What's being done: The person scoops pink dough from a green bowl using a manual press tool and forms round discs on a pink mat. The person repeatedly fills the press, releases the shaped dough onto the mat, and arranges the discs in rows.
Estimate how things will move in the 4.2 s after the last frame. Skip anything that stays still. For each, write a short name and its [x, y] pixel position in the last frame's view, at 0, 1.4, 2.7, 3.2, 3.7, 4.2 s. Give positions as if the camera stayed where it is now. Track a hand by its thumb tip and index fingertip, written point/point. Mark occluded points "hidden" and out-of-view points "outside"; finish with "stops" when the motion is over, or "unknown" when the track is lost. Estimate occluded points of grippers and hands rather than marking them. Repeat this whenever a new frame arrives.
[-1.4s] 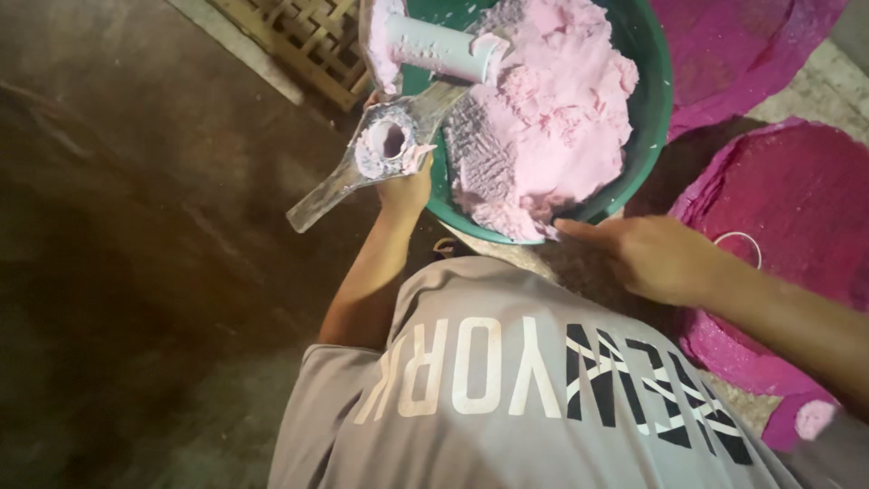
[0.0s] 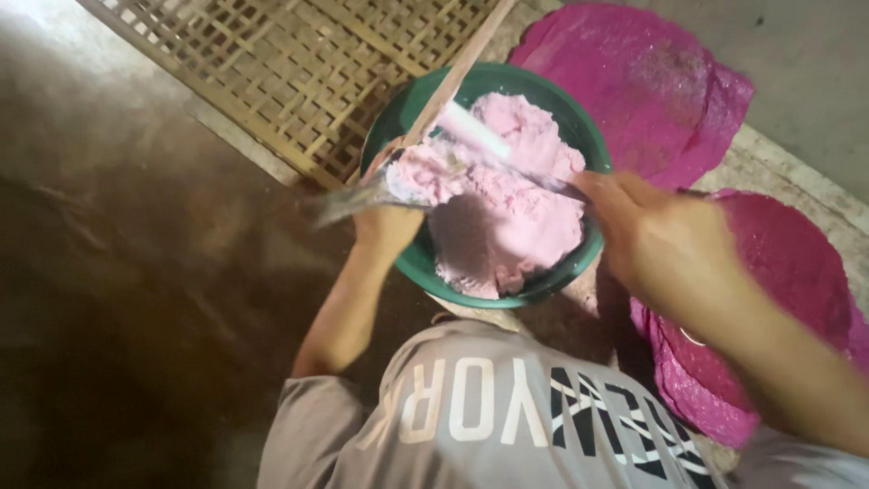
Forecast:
wooden dough press with brass barrel: [414, 174] [354, 139] outside [821, 317] [808, 305] [780, 301]
wooden-handled knife: [550, 183] [478, 214] [493, 239] stops
left hand: [440, 178]/[428, 145] [388, 164]/[381, 141] [838, 272]/outside [732, 189]/[759, 217] [732, 196]/[745, 219] [717, 183]/[730, 210]
right hand: [597, 209]/[583, 180] [497, 232]/[484, 196] outside/[835, 412] outside/[822, 403] [849, 339]/[833, 383] [818, 336]/[796, 377]

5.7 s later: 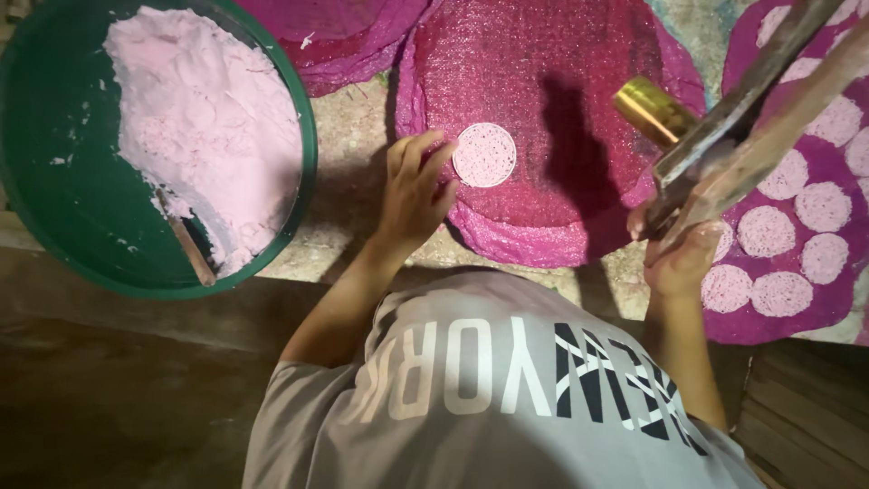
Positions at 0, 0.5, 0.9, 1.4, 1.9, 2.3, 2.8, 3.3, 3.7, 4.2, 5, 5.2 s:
wooden dough press with brass barrel: [709, 166] [713, 170] [708, 171] [704, 168] [687, 151] [522, 77] [488, 55] [520, 13] outside [461, 408] [133, 447] outside
white ring mold: [483, 153] [484, 154] [482, 152] [475, 135] [472, 82] [475, 95] [479, 111] stops
left hand: [454, 185]/[453, 148] [467, 189]/[452, 189] [477, 175]/[458, 117] [481, 172]/[456, 93] [454, 83]/[459, 29] outside outside outside [453, 44]/[432, 9] [463, 418]/[485, 387] outside/[185, 478] [21, 393]/[27, 369]
right hand: [715, 232]/[672, 193] [721, 240]/[674, 202] [710, 242]/[667, 202] [712, 233]/[660, 203] [698, 212]/[642, 183] [584, 79]/[570, 139] [536, 55]/[562, 111] [569, 28]/[583, 77] [591, 24]/[592, 60] [509, 348]/[526, 322] [97, 353]/[47, 401] [108, 309]/[16, 270]

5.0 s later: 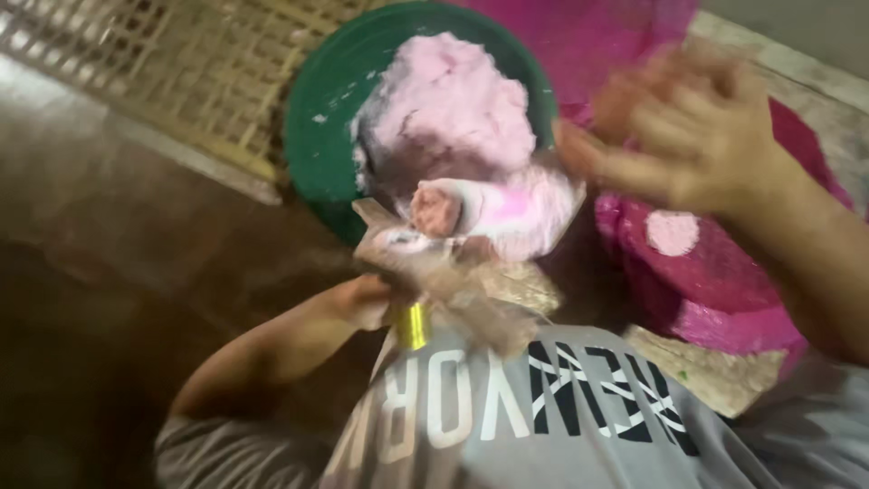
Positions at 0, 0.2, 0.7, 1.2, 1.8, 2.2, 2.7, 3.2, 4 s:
wooden dough press with brass barrel: [428, 258] [298, 190] [295, 167] [373, 175] [328, 133] [329, 127] [366, 156] [346, 169] [315, 129]
wooden-handled knife: [376, 184] [376, 184] [470, 149] [427, 182] [434, 182] [427, 190] [457, 161] [443, 156] [408, 188]
left hand: [427, 301]/[441, 304] [342, 201]/[349, 189] [327, 158]/[308, 142] [409, 204]/[395, 152] [341, 132]/[323, 113] [359, 136]/[322, 97] [371, 160]/[340, 100] [369, 177]/[362, 144] [337, 147]/[322, 123]
right hand: [593, 130]/[582, 133] [463, 160]/[454, 105] [479, 163]/[479, 160] [440, 197]/[434, 179] [449, 214]/[425, 174] [442, 216]/[416, 184] [470, 175]/[458, 162] [485, 173]/[466, 155] [430, 208]/[416, 181]

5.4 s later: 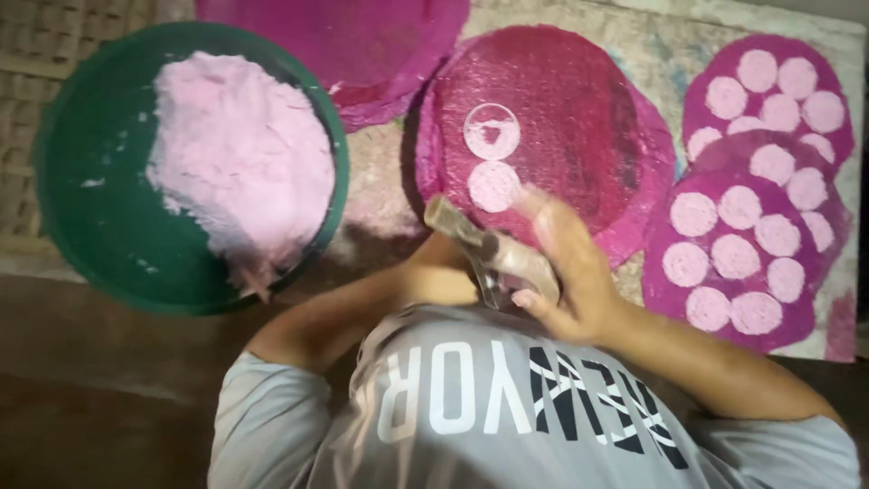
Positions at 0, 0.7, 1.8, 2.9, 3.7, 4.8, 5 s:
wooden dough press with brass barrel: [502, 265] [583, 106] [543, 98] [609, 85] [713, 181] [700, 162] [700, 164]
white ring mold: [492, 132] [492, 132] [492, 132] [490, 135] [525, 122] [565, 111] [565, 111]
left hand: [505, 273]/[528, 238] outside outside [470, 126]/[461, 78] [541, 161]/[524, 67] [436, 129]/[387, 77] [455, 126]/[413, 83]
right hand: [530, 303]/[542, 227] [646, 143]/[607, 167] [583, 126]/[576, 171] [634, 130]/[594, 128] [704, 236]/[666, 204] [705, 218]/[681, 177] [694, 221]/[659, 193]

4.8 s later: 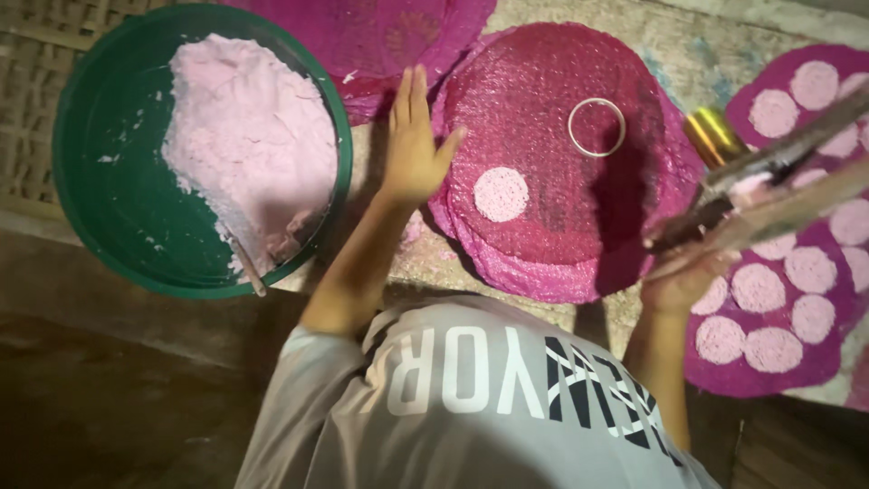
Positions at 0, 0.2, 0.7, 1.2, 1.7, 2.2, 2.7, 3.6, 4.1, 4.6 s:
wooden dough press with brass barrel: [744, 197] [742, 201] [762, 193] [760, 221] [656, 174] [541, 132] [545, 129] [533, 128] [548, 120] [647, 135]
white ring mold: [596, 126] [596, 126] [582, 107] [508, 127] [495, 149] stops
left hand: [460, 128]/[415, 69] [482, 125]/[444, 74] [556, 103]/[546, 78] [488, 156]/[496, 150] [507, 153]/[504, 107] [425, 20]/[462, 48] [453, 38]/[468, 63] [449, 20]/[470, 47] [458, 71]/[483, 92] [464, 182]/[490, 153]
right hand: [738, 259]/[720, 209] [724, 263]/[692, 224] [745, 263]/[715, 212] [737, 283]/[720, 238] [667, 236]/[622, 229] [585, 151]/[593, 206] [579, 146]/[593, 173] [576, 141]/[584, 179] [585, 142]/[589, 179] [666, 180]/[619, 192]

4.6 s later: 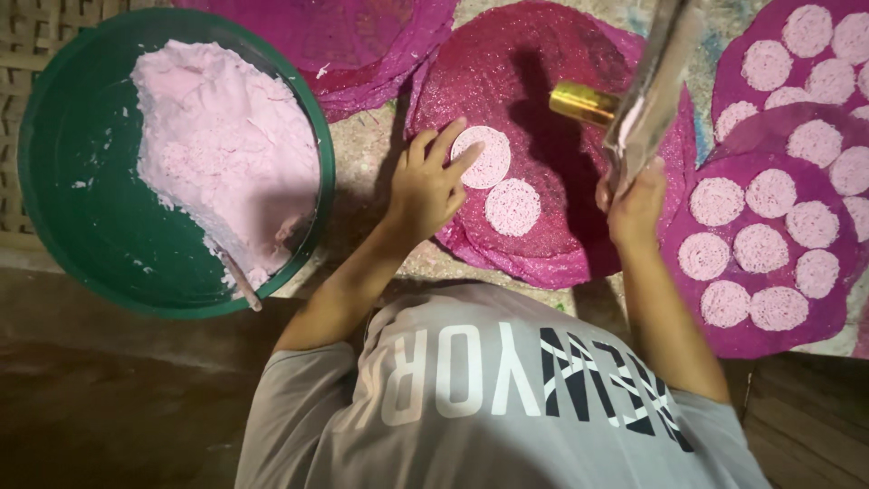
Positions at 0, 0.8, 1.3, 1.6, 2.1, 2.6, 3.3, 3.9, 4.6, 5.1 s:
wooden dough press with brass barrel: [635, 114] [700, 174] [646, 154] [513, 369] [302, 365] [161, 301] [106, 324] [126, 331] [56, 374] outside
wooden-handled knife: [235, 273] [235, 273] [235, 273] [235, 273] [235, 273] [235, 273] [235, 273] [235, 273] [235, 273] [304, 318]
white ring mold: [479, 156] [483, 162] [504, 104] stops
left hand: [452, 183]/[476, 150] [484, 201]/[472, 123] [554, 178]/[576, 50] [507, 288]/[528, 194] [195, 344]/[222, 311] [215, 333]/[218, 301] [168, 322]/[149, 317] [185, 338]/[175, 328] [103, 348]/[46, 340] outside
right hand: [659, 159]/[611, 175] [703, 225]/[653, 207] [636, 234]/[634, 226] [562, 329]/[588, 288] [448, 439]/[459, 389] [197, 292]/[106, 244] [263, 202]/[243, 201] [177, 334]/[132, 379] [192, 314]/[156, 327] [281, 317]/[277, 300]

